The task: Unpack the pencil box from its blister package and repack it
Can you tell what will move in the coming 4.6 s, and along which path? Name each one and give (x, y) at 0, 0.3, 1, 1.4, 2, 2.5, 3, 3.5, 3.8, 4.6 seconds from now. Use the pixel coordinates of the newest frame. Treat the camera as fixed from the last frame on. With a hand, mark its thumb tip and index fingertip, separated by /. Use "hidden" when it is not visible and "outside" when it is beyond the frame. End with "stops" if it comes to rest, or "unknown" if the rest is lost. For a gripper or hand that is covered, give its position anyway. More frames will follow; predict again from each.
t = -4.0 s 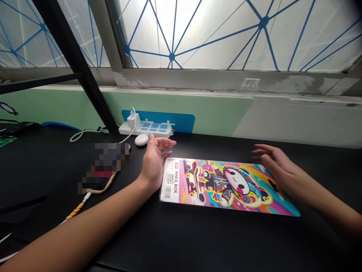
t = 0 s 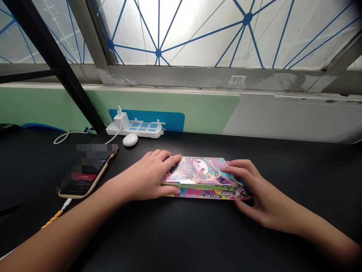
colorful printed backing card: (204, 193) (204, 192) (204, 172) (207, 169) (210, 160) (198, 166) (195, 165) (196, 165) (197, 165) (213, 164)
clear plastic blister tray: (203, 175) (203, 176) (204, 173) (207, 172) (209, 168) hidden hidden hidden hidden (196, 168)
green cartoon pencil box: (198, 173) (200, 174) (203, 173) (204, 171) (208, 168) hidden hidden hidden hidden (192, 166)
left hand: (178, 189)/(183, 160) (178, 189)/(183, 159) (182, 184)/(194, 156) (176, 158)/(174, 134) (183, 170)/(190, 162) (181, 176)/(181, 178) (161, 151)/(162, 148) (151, 154)/(154, 142) stops
right hand: (238, 197)/(223, 171) (230, 195)/(221, 170) (233, 184)/(233, 154) (237, 186)/(238, 156) (242, 175)/(242, 161) (237, 182)/(230, 173) (238, 176)/(232, 168) (240, 165)/(240, 160) (241, 165)/(241, 161) (255, 166)/(254, 158)

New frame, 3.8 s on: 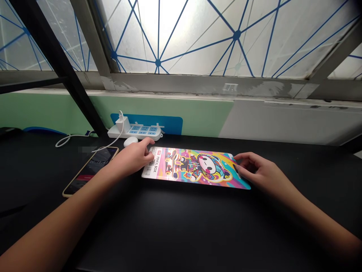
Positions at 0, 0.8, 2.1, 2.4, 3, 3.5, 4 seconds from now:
colorful printed backing card: (194, 166) (210, 166) (223, 157) (229, 158) (256, 156) (232, 187) (188, 189)
clear plastic blister tray: hidden (192, 168) (173, 157) (174, 157) (173, 156) (178, 156) (178, 156)
green cartoon pencil box: hidden (189, 167) (170, 156) stops
left hand: (151, 155)/(154, 145) (150, 156)/(154, 143) (171, 159)/(173, 150) (170, 158)/(172, 149) (168, 157)/(172, 149) (162, 148)/(169, 147) (167, 157)/(167, 145)
right hand: (234, 165)/(235, 162) (248, 166)/(247, 159) (239, 167)/(216, 154) (236, 168)/(220, 153) (260, 167)/(235, 150) (241, 207)/(214, 186) (174, 206)/(166, 187)

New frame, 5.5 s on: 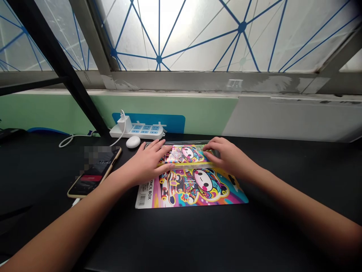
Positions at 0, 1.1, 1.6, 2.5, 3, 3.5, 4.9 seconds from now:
green cartoon pencil box: (181, 154) (180, 154) (193, 197) (203, 209) (205, 206) (200, 199) (196, 195)
left hand: (173, 164)/(172, 148) (165, 157)/(164, 143) (155, 213)/(169, 206) (160, 226)/(145, 173) (161, 220)/(156, 184) (158, 210)/(155, 185) (158, 210)/(147, 171)
right hand: (205, 152)/(204, 153) (199, 155)/(205, 145) (247, 212)/(234, 207) (241, 172)/(238, 183) (269, 236)/(230, 187) (255, 206)/(230, 189) (192, 180)/(191, 181)

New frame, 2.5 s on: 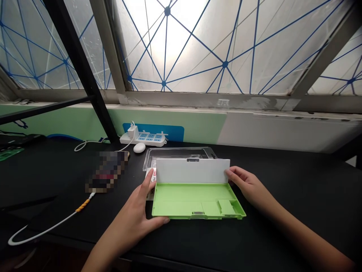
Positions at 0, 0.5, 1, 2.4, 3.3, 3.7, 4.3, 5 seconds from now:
green cartoon pencil box: (196, 200) (199, 197) (195, 192) (185, 186) (188, 183) (192, 183) (196, 187) (183, 151)
left hand: (161, 215)/(151, 171) (163, 209)/(159, 181) (160, 200)/(158, 182) (160, 203)/(153, 169) (158, 198)/(159, 176) (154, 196)/(155, 174) (157, 195)/(151, 172) (165, 163)/(153, 141)
right hand: (227, 171)/(226, 182) (246, 219)/(219, 185) (236, 196)/(220, 188) (188, 178)/(188, 180) (227, 223)/(217, 194) (223, 203)/(219, 172) (222, 194)/(220, 172) (211, 156)/(211, 140)

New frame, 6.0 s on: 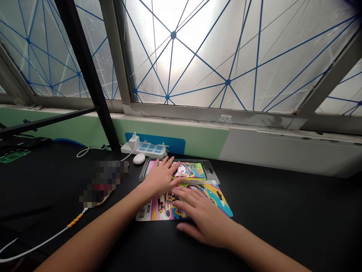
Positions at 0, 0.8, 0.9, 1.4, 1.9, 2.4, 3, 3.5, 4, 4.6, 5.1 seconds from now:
colorful printed backing card: (184, 200) (190, 212) (192, 214) (209, 217) (244, 201) (249, 196) (243, 197) (237, 198) (238, 197) (213, 191) (191, 188)
clear plastic blister tray: (179, 171) (179, 171) (179, 171) (173, 174) (172, 179) (173, 179) (176, 183) (184, 183) (189, 186) (183, 186) hidden
green cartoon pencil box: (176, 170) (176, 170) (176, 170) (172, 171) (174, 178) (176, 177) (178, 180) (186, 178) (184, 182) (172, 182) hidden
left hand: (184, 177)/(181, 163) (177, 174)/(176, 161) (177, 174)/(176, 160) (176, 175)/(176, 168) (178, 181)/(176, 174) (178, 182)/(178, 171) (183, 188)/(180, 173) (187, 178)/(188, 175) (150, 148)/(164, 154) (144, 147)/(161, 153) (145, 147)/(161, 153)
right hand: (179, 226)/(171, 206) (183, 204)/(186, 194) (185, 200)/(190, 197) (200, 189)/(211, 192) (213, 179)/(217, 183) (216, 177)/(222, 181) (213, 175)/(221, 179) (208, 176)/(215, 183) (220, 184)/(221, 182) (191, 179)/(192, 164) (165, 174)/(168, 159)

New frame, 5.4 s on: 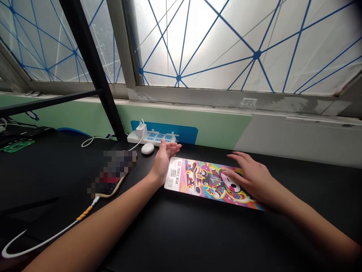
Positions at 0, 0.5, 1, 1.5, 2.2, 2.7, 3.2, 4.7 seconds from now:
colorful printed backing card: (214, 182) (216, 182) (215, 183) (217, 178) (219, 179) (217, 181) (215, 192) (215, 192)
clear plastic blister tray: hidden hidden hidden hidden (219, 163) (215, 173) (213, 177) (215, 177)
green cartoon pencil box: hidden hidden hidden hidden (219, 163) (214, 174) stops
left hand: (166, 139)/(176, 146) (177, 156)/(177, 148) (173, 153)/(176, 150) (175, 138)/(179, 153) (184, 154)/(182, 159) (184, 149)/(187, 159) (199, 184)/(200, 169) (194, 187)/(204, 166)
right hand: (225, 169)/(226, 158) (245, 164)/(241, 174) (242, 169)/(244, 179) (254, 168)/(260, 170) (250, 185)/(261, 181) (253, 189)/(256, 197) (246, 200)/(226, 179) (230, 196)/(227, 167)

